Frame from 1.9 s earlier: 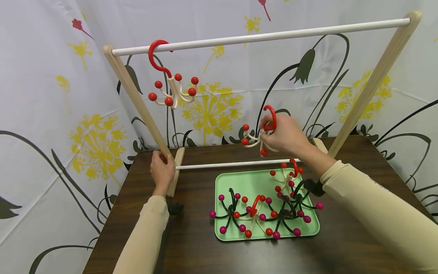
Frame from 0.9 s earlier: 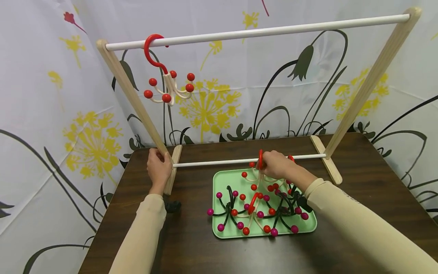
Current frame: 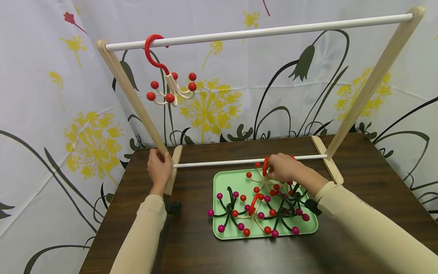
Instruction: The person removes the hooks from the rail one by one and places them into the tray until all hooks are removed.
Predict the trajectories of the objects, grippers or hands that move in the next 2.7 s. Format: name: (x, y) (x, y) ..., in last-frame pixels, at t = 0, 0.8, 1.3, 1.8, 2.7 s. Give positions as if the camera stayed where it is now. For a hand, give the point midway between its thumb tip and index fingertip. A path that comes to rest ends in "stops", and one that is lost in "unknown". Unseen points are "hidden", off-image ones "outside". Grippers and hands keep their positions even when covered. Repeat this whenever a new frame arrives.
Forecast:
right hand: (257, 176) (244, 135) (194, 103) (185, 97) unknown

